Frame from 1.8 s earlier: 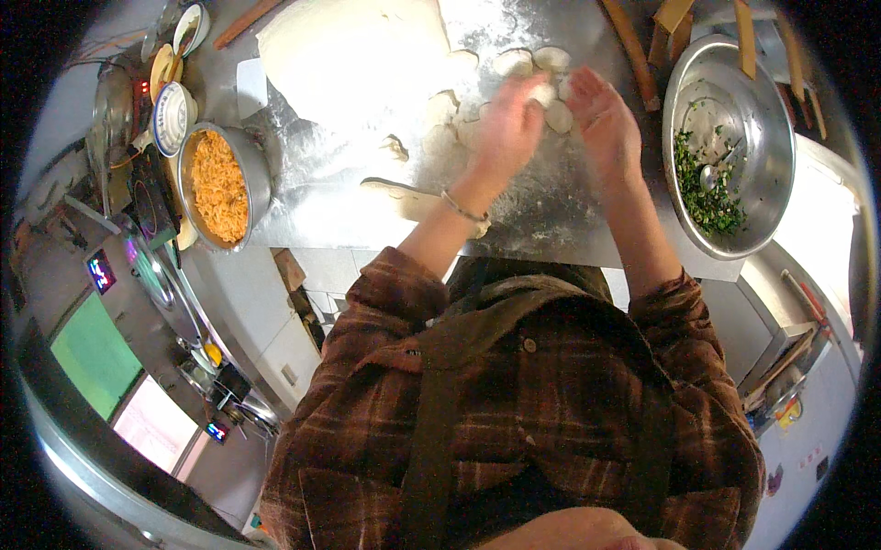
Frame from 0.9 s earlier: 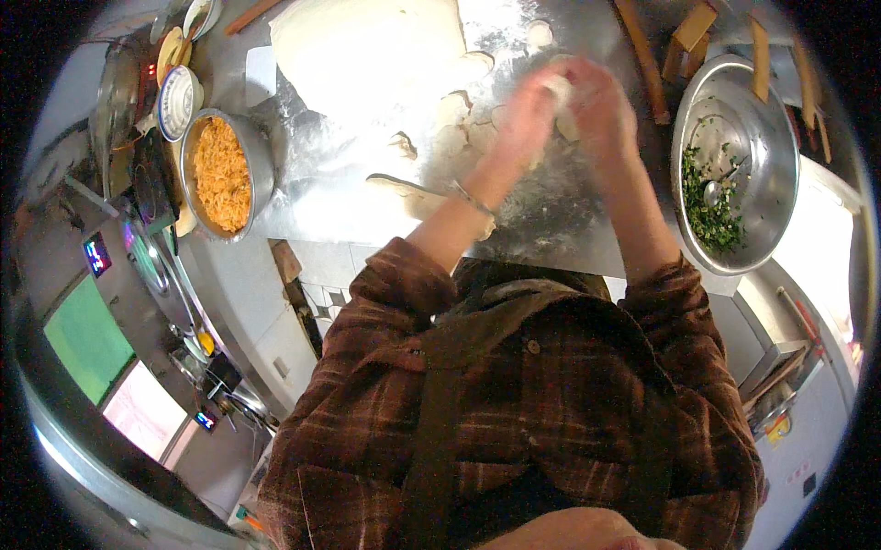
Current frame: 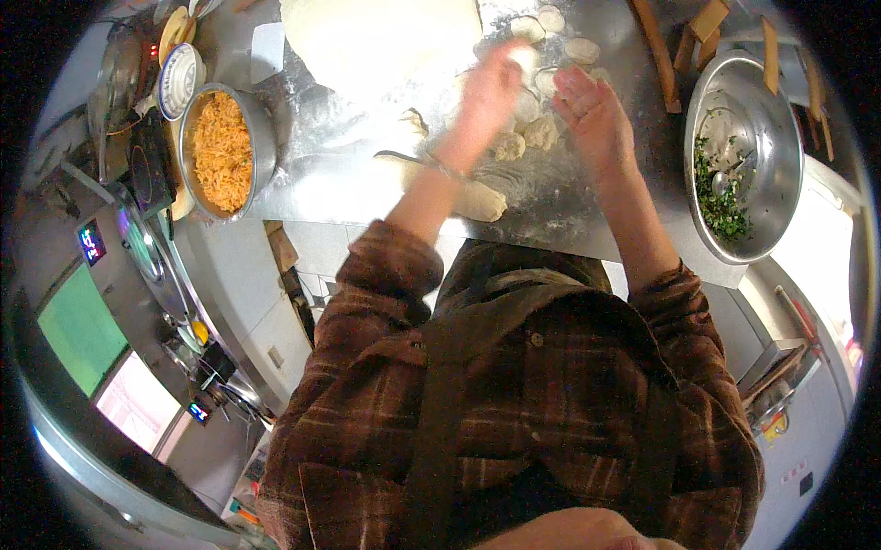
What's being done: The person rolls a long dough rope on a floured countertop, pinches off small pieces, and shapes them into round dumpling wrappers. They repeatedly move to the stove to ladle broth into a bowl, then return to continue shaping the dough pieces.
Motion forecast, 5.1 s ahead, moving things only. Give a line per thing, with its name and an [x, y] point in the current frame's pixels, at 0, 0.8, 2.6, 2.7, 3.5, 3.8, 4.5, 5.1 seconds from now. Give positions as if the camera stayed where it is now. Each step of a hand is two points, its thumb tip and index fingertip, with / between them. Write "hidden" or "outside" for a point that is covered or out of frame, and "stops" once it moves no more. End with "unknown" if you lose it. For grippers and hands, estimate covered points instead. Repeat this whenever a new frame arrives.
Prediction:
small dough piece: [523, 59] [525, 31] [525, 31] [525, 31] hidden hidden hidden hidden
small dough piece: [508, 144] [508, 144] [508, 144] [508, 144] [508, 144] [508, 144] [508, 144] [536, 140]
left hand: [529, 77]/[534, 58] [526, 111]/[525, 83] [546, 125]/[545, 96] [543, 135]/[549, 112] [550, 152]/[561, 129] [569, 154]/[577, 130] [597, 176]/[601, 128] [540, 151]/[544, 129]
right hand: [596, 82]/[571, 69] [621, 92]/[595, 73] [627, 116]/[606, 96] [636, 119]/[616, 98] [600, 144]/[578, 131] [588, 137]/[558, 130] [605, 114]/[572, 92] [585, 126]/[562, 115]

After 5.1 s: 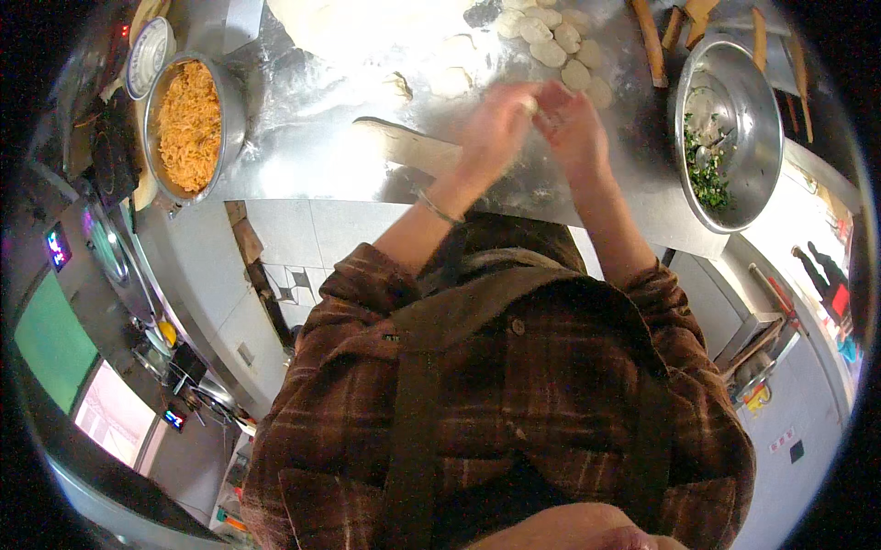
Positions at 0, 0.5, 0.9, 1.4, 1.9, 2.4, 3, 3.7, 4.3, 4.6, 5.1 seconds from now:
long dough rope: [427, 150] [427, 150] [427, 150] [427, 150] [427, 150] [427, 150] [427, 150] [427, 150] [469, 155] [468, 149] [465, 169]
small dough piece: [527, 104] [505, 63] [489, 36] stops
small dough piece: [452, 81] [452, 81] [452, 81] [452, 81] [479, 88] hidden hidden hidden hidden hidden hidden
small dough scrap: [398, 87] [398, 87] [398, 87] [398, 87] [398, 87] [398, 87] [477, 93] hidden hidden hidden hidden
left hand: [530, 116]/[534, 95] [556, 97]/[551, 59] [475, 68]/[472, 41] [571, 131]/[571, 83] [488, 106]/[488, 77] [527, 126]/[524, 78] [478, 107]/[475, 82] [439, 116]/[432, 80] [464, 168]/[473, 136] [459, 163]/[464, 131] [442, 173]/[437, 140]
right hand: [575, 94]/[551, 84] [542, 83]/[507, 76] [566, 70]/[540, 59] [554, 76]/[517, 59] [551, 90]/[526, 82] [504, 91]/[467, 86] [489, 100]/[462, 94] [527, 87]/[509, 73] [543, 161]/[527, 136] [494, 123]/[489, 94] [491, 158]/[491, 124]

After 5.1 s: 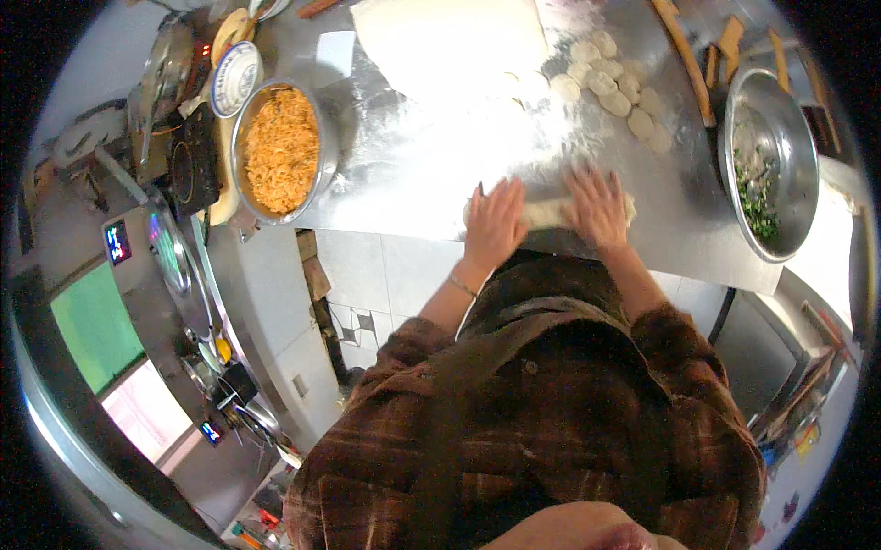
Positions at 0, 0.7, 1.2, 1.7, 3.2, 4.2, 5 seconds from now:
long dough rope: [548, 213] [551, 222] [554, 186] [564, 183] [550, 196] [537, 194] [541, 199]
left hand: [525, 218]/[520, 186] [532, 239]/[522, 203] [564, 205]/[570, 166] [606, 195]/[621, 145] [591, 209]/[595, 165] [575, 201]/[574, 171] [594, 200]/[593, 172]
right hand: [568, 204]/[568, 172] [588, 236]/[580, 207] [609, 194]/[613, 165] [609, 178]/[618, 158] [592, 188]/[601, 169] [585, 170]/[586, 135] [585, 189]/[591, 178]

